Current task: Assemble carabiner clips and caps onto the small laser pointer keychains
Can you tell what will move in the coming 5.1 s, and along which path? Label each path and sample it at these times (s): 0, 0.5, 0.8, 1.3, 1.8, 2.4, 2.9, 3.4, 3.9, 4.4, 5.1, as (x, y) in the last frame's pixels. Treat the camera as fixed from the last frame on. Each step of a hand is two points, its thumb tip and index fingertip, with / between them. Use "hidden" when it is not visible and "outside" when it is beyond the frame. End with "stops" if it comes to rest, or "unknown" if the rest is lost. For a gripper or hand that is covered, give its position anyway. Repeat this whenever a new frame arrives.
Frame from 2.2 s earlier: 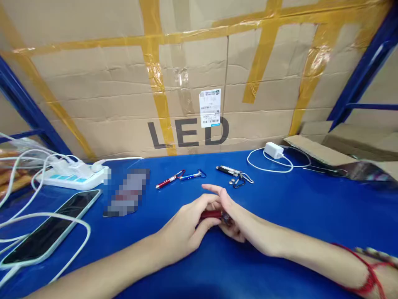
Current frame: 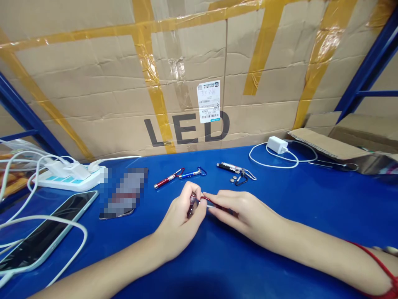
red laser pointer body: (192, 207) (191, 205) (190, 205) (194, 209) (190, 209) (191, 212) (189, 209) (194, 217) (186, 196) (193, 197) (200, 200)
silver end cap with ring: hidden hidden hidden (210, 209) (208, 208) (205, 206) (206, 200) (211, 210) (214, 196) (215, 187) (214, 191)
left hand: (204, 197)/(199, 203) (204, 196)/(199, 203) (204, 196)/(199, 203) (211, 203)/(200, 211) (211, 205)/(196, 205) (211, 207)/(199, 209) (206, 202)/(197, 204) (214, 214)/(203, 215) (193, 188)/(195, 199) (201, 193)/(205, 193) (206, 200)/(213, 200)
right hand: (211, 210)/(204, 208) (211, 206)/(201, 198) (213, 207)/(204, 196) (212, 212)/(212, 217) (218, 200)/(207, 200) (217, 208)/(207, 211) (220, 194)/(207, 192) (211, 208)/(209, 209) (213, 191)/(214, 196) (214, 183)/(212, 187) (216, 187)/(214, 188)

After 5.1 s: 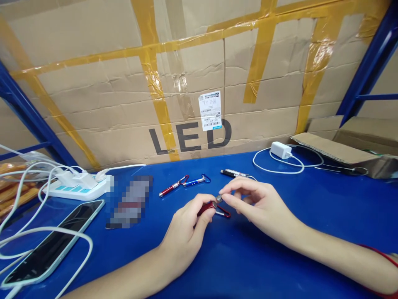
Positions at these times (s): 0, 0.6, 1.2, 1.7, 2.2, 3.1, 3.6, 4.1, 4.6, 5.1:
red laser pointer body: (206, 208) (210, 212) (217, 226) (215, 221) (209, 214) (206, 213) (210, 213) (212, 217) (214, 223) (213, 223)
silver end cap with ring: (220, 199) (222, 210) (228, 227) (224, 220) (220, 212) (220, 210) (221, 210) (223, 215) (225, 225) (225, 223)
left hand: (212, 208)/(218, 208) (213, 213)/(222, 215) (220, 227)/(227, 227) (218, 223)/(228, 217) (214, 215)/(225, 214) (216, 213)/(224, 211) (216, 214)/(226, 208) (217, 217)/(227, 219) (219, 224)/(228, 227) (218, 223)/(228, 227)
right hand: (221, 194)/(219, 196) (222, 211)/(224, 211) (227, 236)/(229, 225) (221, 228)/(231, 226) (218, 216)/(229, 221) (224, 211)/(222, 215) (228, 208)/(222, 216) (230, 211)/(225, 221) (230, 219)/(227, 228) (226, 220)/(229, 229)

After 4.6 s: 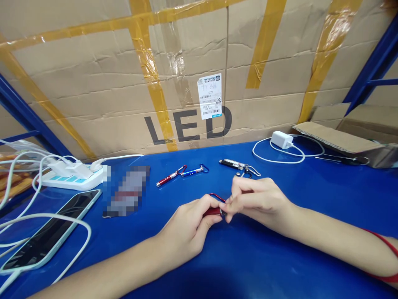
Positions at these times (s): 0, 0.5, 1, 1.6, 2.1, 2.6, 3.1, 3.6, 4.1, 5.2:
red laser pointer body: (211, 212) (211, 212) (208, 209) (207, 207) (213, 212) (211, 206) (210, 209) (214, 217) (212, 217) (205, 206)
silver end cap with ring: (223, 213) (222, 212) (219, 205) (219, 203) (223, 212) (218, 204) (220, 208) (224, 218) (224, 217) (220, 203)
left hand: (216, 213)/(226, 216) (215, 212)/(225, 215) (214, 210)/(221, 210) (217, 210)/(225, 198) (218, 214)/(231, 206) (213, 206)/(224, 211) (217, 209)/(230, 212) (220, 219)/(231, 224) (220, 219)/(228, 221) (215, 207)/(218, 203)
right hand: (227, 208)/(224, 217) (224, 209)/(226, 218) (214, 214)/(229, 213) (216, 208)/(226, 209) (222, 225)/(236, 209) (213, 210)/(218, 200) (233, 198)/(227, 213) (235, 205)/(235, 221) (230, 213)/(236, 223) (220, 208)/(230, 209)

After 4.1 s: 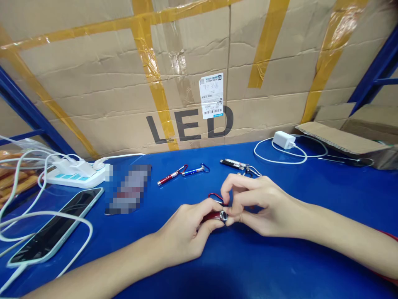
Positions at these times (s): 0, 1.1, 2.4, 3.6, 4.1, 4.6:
red laser pointer body: (212, 216) (205, 206) (207, 205) (210, 212) (211, 209) (207, 206)
silver end cap with ring: (224, 217) (220, 203) hidden (219, 209) hidden hidden
left hand: (219, 219)/(228, 221) (215, 207)/(219, 203) (215, 206)/(223, 204) (215, 211)/(214, 220) (215, 209)/(225, 205) (214, 207)/(225, 207)
right hand: (230, 212)/(236, 223) (220, 207)/(230, 209) (212, 206)/(229, 212) (220, 208)/(230, 216) (212, 211)/(231, 212) (210, 205)/(229, 212)

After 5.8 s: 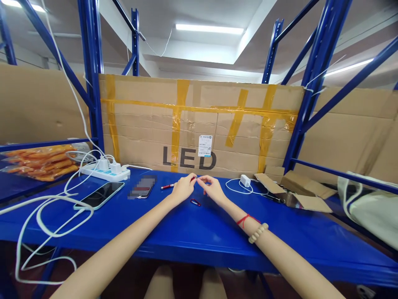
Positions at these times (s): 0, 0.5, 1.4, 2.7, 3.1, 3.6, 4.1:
left hand: (197, 179)/(196, 179) (196, 184)/(196, 182) (190, 192)/(187, 189) stops
right hand: (197, 179)/(197, 180) (196, 181)/(195, 181) (198, 194)/(199, 194) stops

